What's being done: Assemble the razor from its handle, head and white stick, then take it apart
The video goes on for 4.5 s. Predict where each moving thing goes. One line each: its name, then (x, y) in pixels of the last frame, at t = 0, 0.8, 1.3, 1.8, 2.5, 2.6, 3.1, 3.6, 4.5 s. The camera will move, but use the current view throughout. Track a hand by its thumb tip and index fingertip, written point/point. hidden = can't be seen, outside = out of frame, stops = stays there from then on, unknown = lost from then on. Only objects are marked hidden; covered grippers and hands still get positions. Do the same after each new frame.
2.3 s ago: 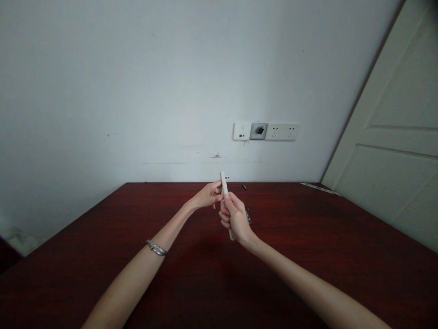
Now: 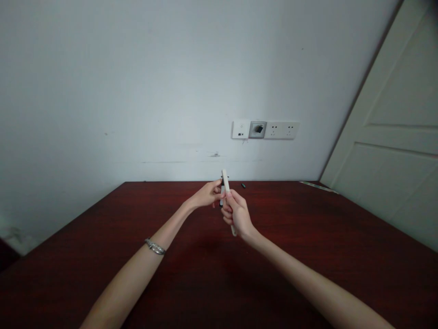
long white stick brush: (229, 200) (230, 199) (232, 200) (231, 206) (235, 196) (233, 200) (233, 203) (251, 176) (257, 184)
right hand: (226, 193)/(225, 201) (228, 191)/(227, 199) (229, 192)/(228, 200) (228, 195)/(226, 203) (231, 190)/(230, 197) (230, 193)/(229, 200) (230, 193)/(229, 201) (250, 168)/(247, 180) (243, 176)/(250, 187)

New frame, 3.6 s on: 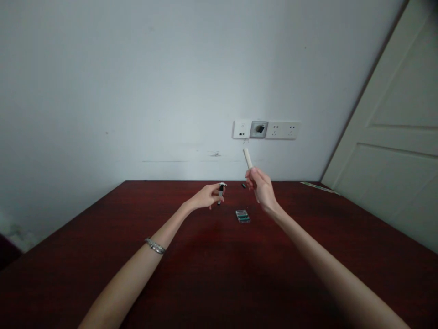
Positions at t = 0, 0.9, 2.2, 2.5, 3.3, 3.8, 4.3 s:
long white stick brush: (253, 175) (258, 184) (249, 186) (257, 181) (255, 180) (252, 182) (251, 183)
right hand: (252, 167)/(248, 179) (244, 176)/(251, 186) (237, 177)/(243, 189) (245, 174)/(250, 186) (244, 173)/(250, 185) (241, 174)/(247, 185) (240, 176)/(246, 188)

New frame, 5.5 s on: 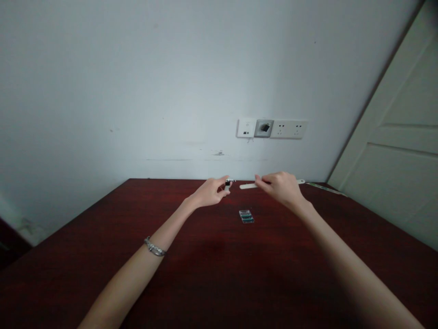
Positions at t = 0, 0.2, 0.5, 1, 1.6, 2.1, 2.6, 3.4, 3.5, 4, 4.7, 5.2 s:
grey and black razor handle: (227, 187) (225, 187) (227, 192) (224, 189) (224, 189) (222, 187) (220, 189) (220, 187) (218, 187) (219, 187) (222, 189) (224, 190)
long white stick brush: (272, 184) (269, 181) (255, 180) (260, 178) (257, 179) (260, 180) (257, 179) (247, 181) (249, 181) (250, 180) (254, 185) (239, 191)
right hand: (255, 177)/(266, 190) (255, 175)/(263, 187) (239, 179)/(251, 188) (245, 177)/(255, 185) (244, 180)/(252, 185) (247, 179)/(253, 187) (245, 178)/(251, 185) (234, 182)/(242, 188) (237, 180)/(245, 188) (237, 179)/(247, 187) (245, 180)/(248, 189) (234, 180)/(233, 187)

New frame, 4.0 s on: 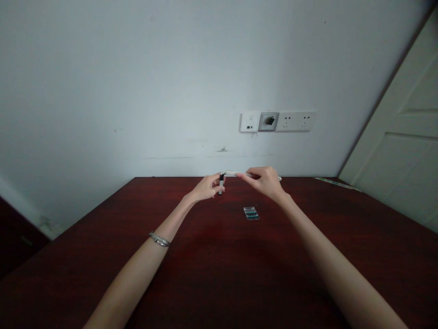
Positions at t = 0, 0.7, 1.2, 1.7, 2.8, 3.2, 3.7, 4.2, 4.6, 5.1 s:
long white stick brush: (253, 175) (258, 180) (242, 188) (237, 201) (234, 198) (242, 189) (254, 187) (250, 187) (259, 186) (265, 189)
left hand: (224, 189)/(225, 184) (227, 191)/(228, 186) (233, 192)/(232, 183) (233, 190)/(229, 185) (230, 190)/(229, 186) (227, 189)/(227, 187) (225, 189)/(227, 187) stops
right hand: (240, 175)/(250, 183) (247, 176)/(251, 185) (236, 176)/(235, 183) (232, 185)/(231, 194) (229, 189)/(224, 197) (233, 184)/(229, 189) (241, 183)/(241, 183) (236, 183)/(235, 185) (244, 181)/(242, 183) (254, 181)/(253, 189)

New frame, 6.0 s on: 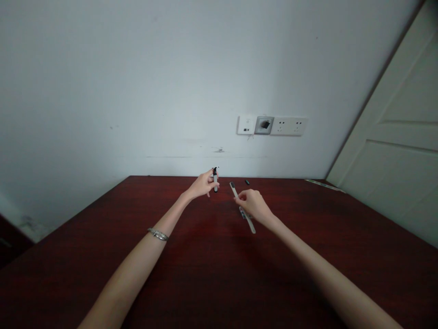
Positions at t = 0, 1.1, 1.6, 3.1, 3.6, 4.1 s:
grey and black razor handle: (216, 180) (218, 183) (218, 185) (224, 190) stops
long white stick brush: (242, 207) (234, 228) stops
left hand: (218, 185)/(219, 178) (220, 189)/(221, 183) (221, 190)/(221, 184) (227, 196)/(227, 190) stops
right hand: (236, 198)/(238, 204) (229, 217)/(232, 220) (241, 199)/(240, 202) (248, 211)/(246, 211) stops

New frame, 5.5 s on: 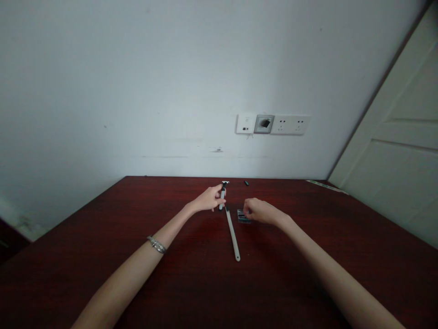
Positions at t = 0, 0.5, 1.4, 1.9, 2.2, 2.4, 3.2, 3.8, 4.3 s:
small dark razor head cartridge: hidden (242, 216) (237, 195) (237, 191) (236, 191) (236, 192) (235, 192) (234, 188) (233, 179)
left hand: (226, 202)/(225, 196) (226, 200)/(225, 193) (229, 192)/(225, 191) (230, 189)/(227, 190) (232, 189)/(229, 193) (233, 190)/(231, 195) (231, 188)/(229, 192) (227, 184)/(226, 189) (228, 185)/(228, 189)
right hand: (249, 214)/(246, 216) (248, 214)/(247, 216) (241, 194)/(239, 196) (240, 191)/(239, 193) (240, 192)/(238, 193) (240, 192)/(238, 193) (240, 194)/(236, 190) (238, 190)/(233, 188) (237, 181)/(234, 179)

